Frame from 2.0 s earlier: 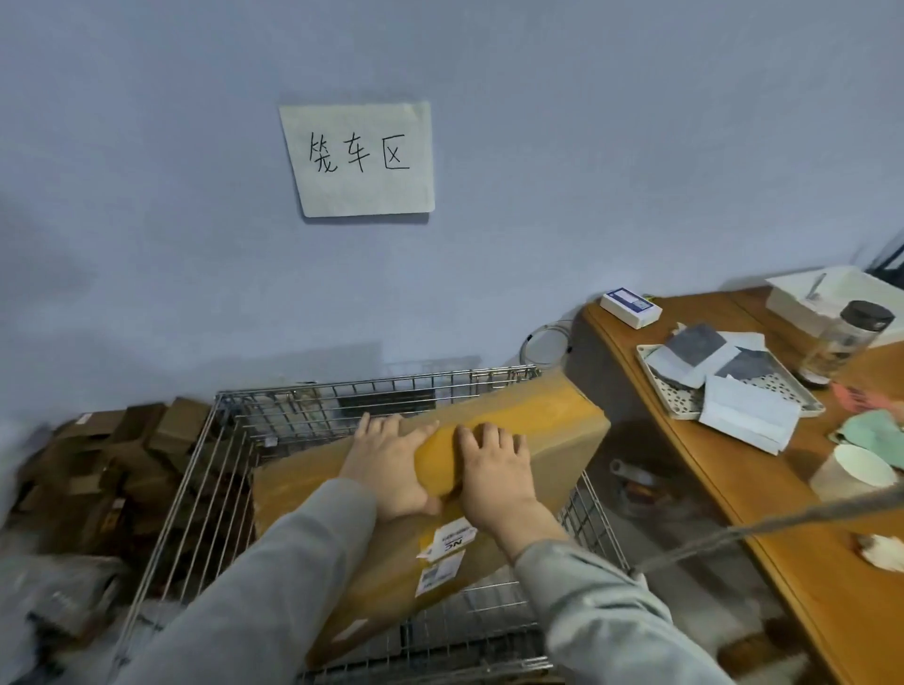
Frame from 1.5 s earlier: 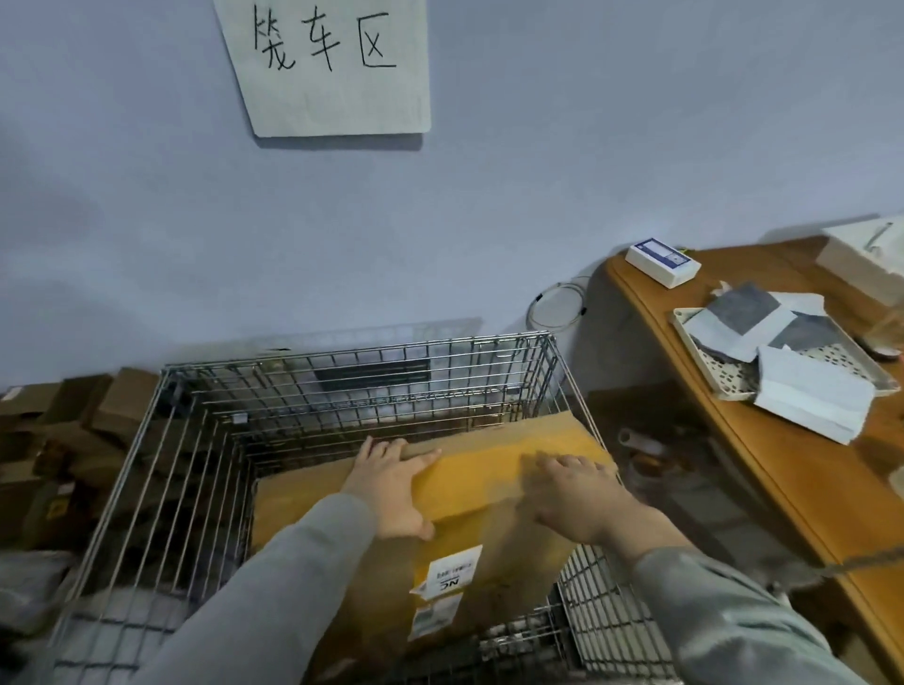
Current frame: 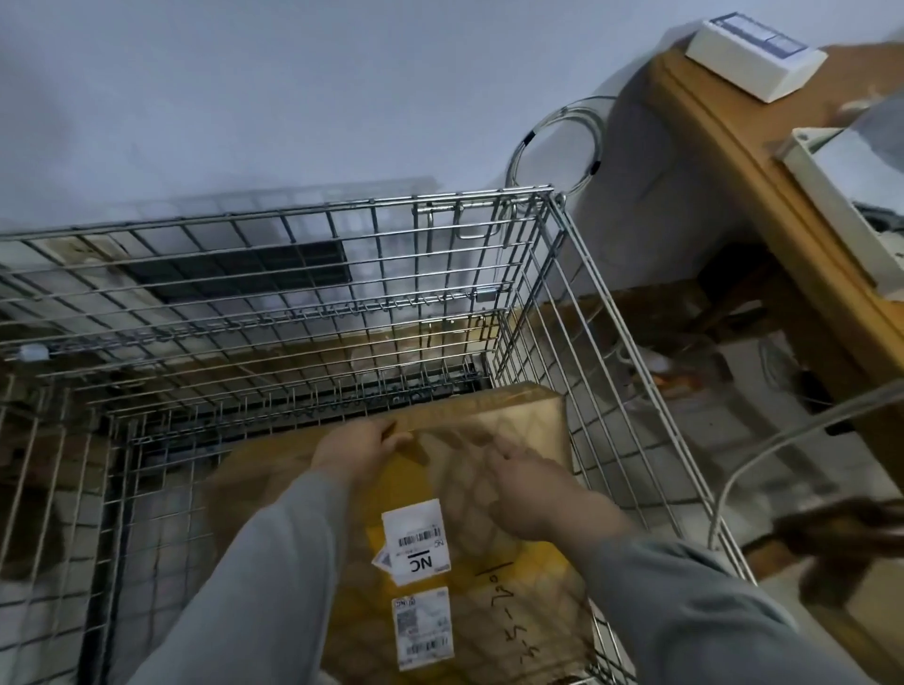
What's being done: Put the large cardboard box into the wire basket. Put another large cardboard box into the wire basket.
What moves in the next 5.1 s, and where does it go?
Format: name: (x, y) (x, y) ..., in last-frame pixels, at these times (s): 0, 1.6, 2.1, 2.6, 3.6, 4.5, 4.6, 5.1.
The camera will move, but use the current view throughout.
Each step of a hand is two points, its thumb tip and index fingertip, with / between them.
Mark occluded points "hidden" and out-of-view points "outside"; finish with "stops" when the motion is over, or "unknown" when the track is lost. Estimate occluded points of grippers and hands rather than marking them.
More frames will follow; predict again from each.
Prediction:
large taped cardboard box with NC label: (403, 544) (407, 535) (413, 530) (413, 532) (412, 523) stops
left hand: (412, 430)/(395, 416) (328, 554)/(293, 545) (323, 552)/(286, 539) (379, 528)/(357, 511) unknown
right hand: (496, 492)/(483, 455) (486, 499)/(510, 480) (485, 518)/(518, 492) (484, 505)/(501, 475) outside outside outside outside

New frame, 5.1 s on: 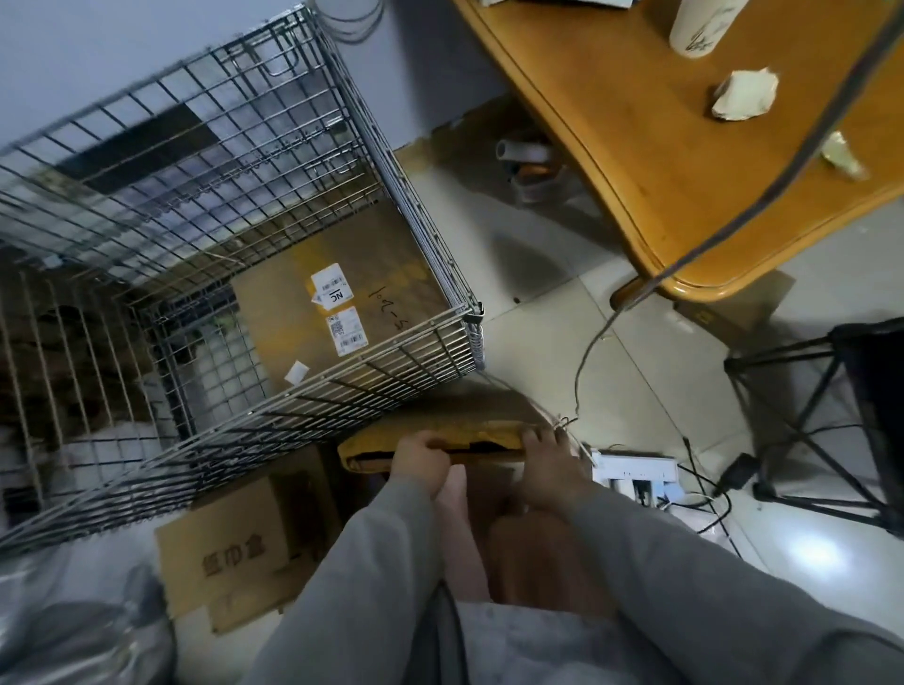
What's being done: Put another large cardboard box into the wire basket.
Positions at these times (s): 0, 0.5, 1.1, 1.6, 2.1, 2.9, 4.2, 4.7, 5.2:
flat cardboard box with yellow-taped edges: (449, 435) (446, 431) (441, 439) (394, 417) (281, 300) outside (273, 179) (306, 203) (313, 208)
left hand: (433, 456)/(448, 437) (432, 451)/(431, 422) (447, 456)/(455, 419) (353, 476)/(360, 412) unknown
right hand: (514, 482)/(521, 428) (518, 439)/(506, 413) (517, 447)/(508, 428) (443, 436)/(424, 398) unknown

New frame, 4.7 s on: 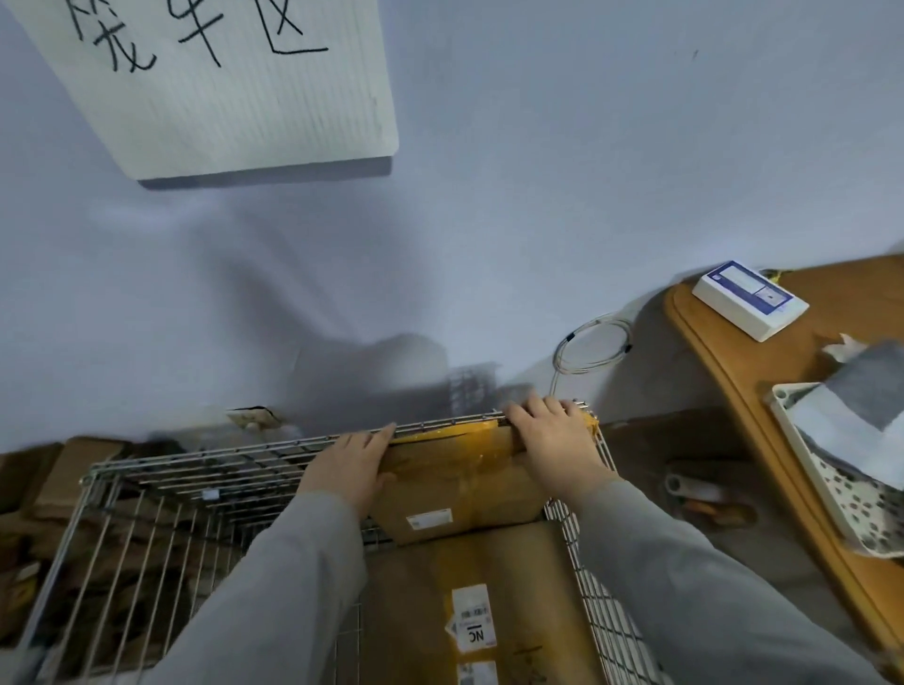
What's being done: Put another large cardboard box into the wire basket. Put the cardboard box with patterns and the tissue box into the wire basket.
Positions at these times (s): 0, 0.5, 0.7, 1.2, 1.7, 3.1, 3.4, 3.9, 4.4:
flat cardboard box with yellow-taped edges: (459, 477) (459, 474) (462, 470) (475, 451) (471, 417) stops
left hand: (394, 461)/(392, 410) (370, 479)/(349, 412) (368, 477)/(350, 415) (340, 515)/(328, 454) outside/(201, 655) outside outside outside outside
right hand: (519, 436)/(502, 400) (504, 418)/(493, 375) (504, 419)/(491, 370) (449, 453)/(447, 401) (237, 669)/(230, 617) outside outside outside outside

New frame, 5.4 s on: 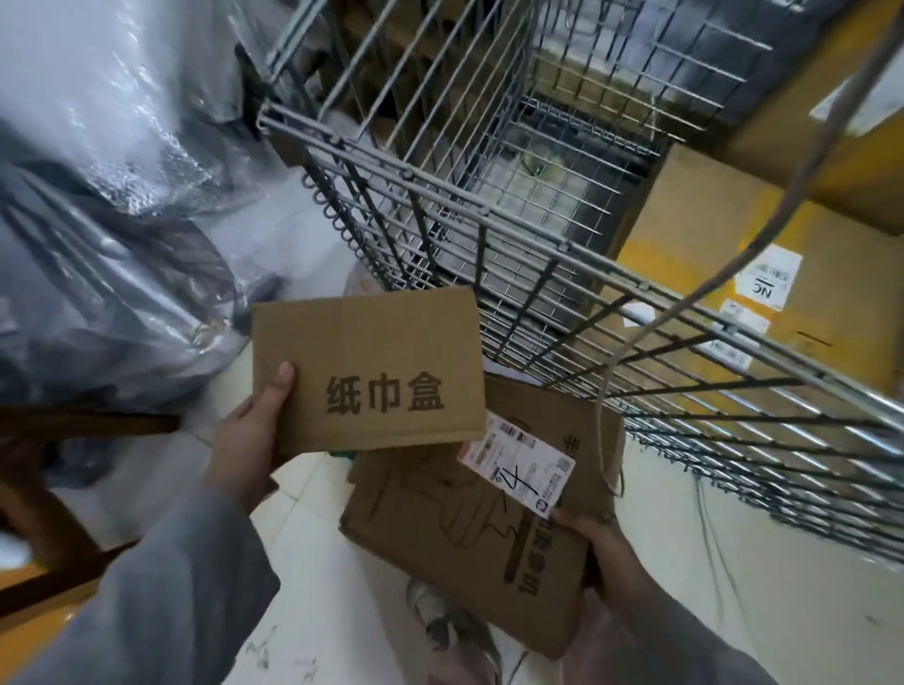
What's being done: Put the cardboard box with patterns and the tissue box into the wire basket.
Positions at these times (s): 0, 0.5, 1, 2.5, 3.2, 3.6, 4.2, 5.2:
cardboard box with noodle-maker drawing: (480, 506) (504, 535) (527, 496) (491, 555) (494, 579) (495, 566) (490, 547) hidden
small brown tissue carton with Chinese lettering: (370, 371) (356, 387) (282, 402) (374, 383) (397, 413) (481, 418) (486, 401) (486, 401)
left hand: (294, 363)/(304, 379) (274, 383)/(282, 403) (171, 432)/(216, 432) (283, 422)/(326, 418) (314, 430)/(335, 457) (395, 396)/(382, 392) (365, 450)/(370, 446) unknown
right hand: (549, 520)/(547, 492) (560, 554)/(578, 501) (580, 541)/(614, 447) (580, 629)/(602, 480) (583, 656)/(598, 504) (557, 647)/(585, 499) (583, 644)/(614, 472) unknown

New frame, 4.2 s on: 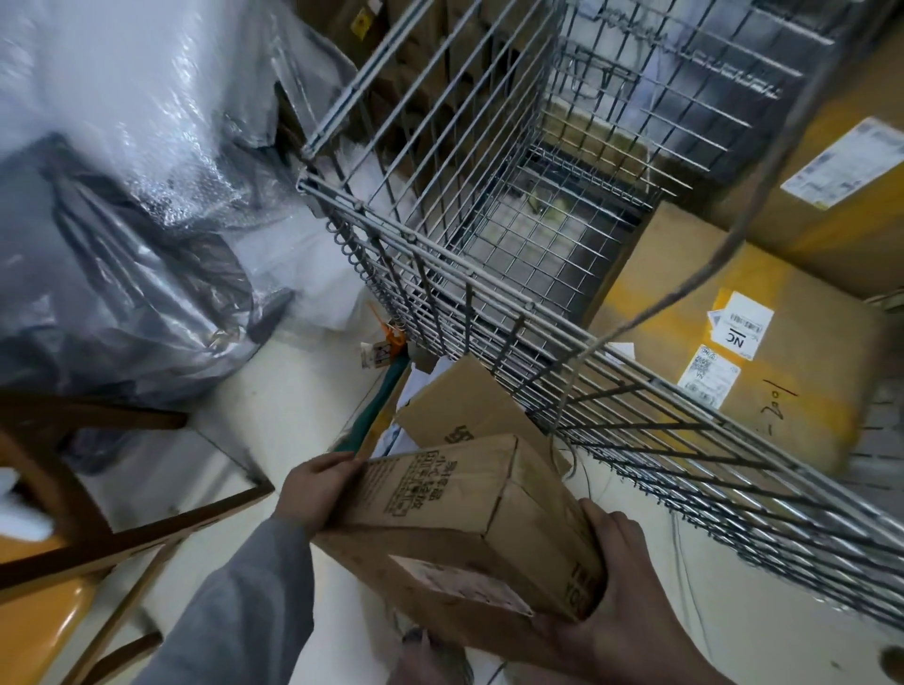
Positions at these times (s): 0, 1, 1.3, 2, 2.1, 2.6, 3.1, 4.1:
cardboard box with noodle-maker drawing: (459, 551) hidden hidden hidden hidden (783, 3) (570, 236) (536, 264)

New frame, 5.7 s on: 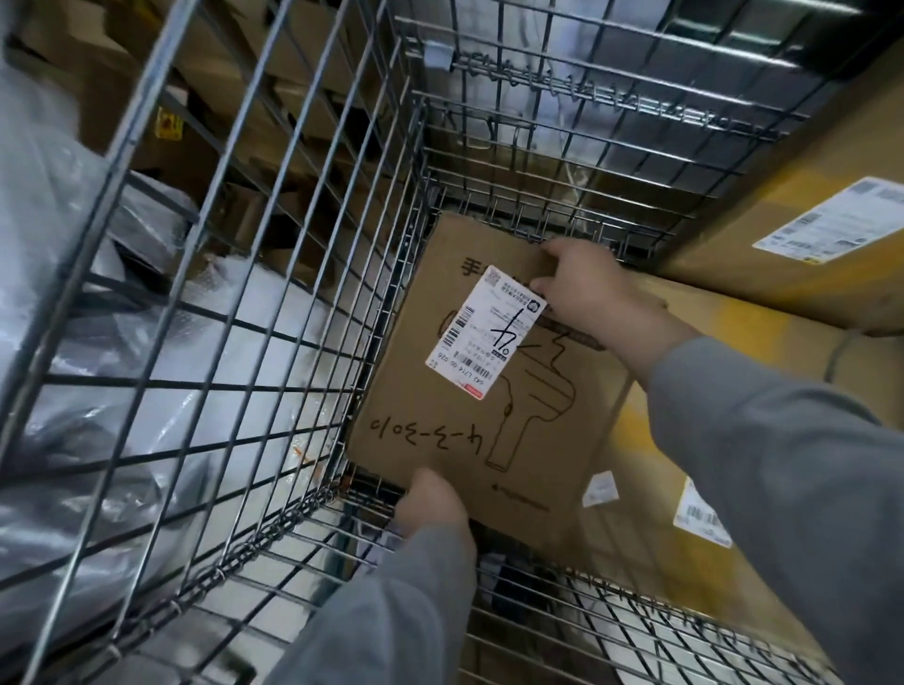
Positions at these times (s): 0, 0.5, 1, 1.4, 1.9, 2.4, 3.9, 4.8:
cardboard box with noodle-maker drawing: (487, 381) (447, 414) (456, 433) (456, 433) (456, 433) (456, 433) (456, 433) hidden
left hand: (426, 489)/(437, 487) (425, 492)/(424, 493) (444, 458)/(461, 455) (434, 358)/(457, 353) unknown
right hand: (536, 276)/(541, 245) (477, 337)/(471, 313) (483, 448)/(478, 447) (458, 364)/(438, 363) unknown

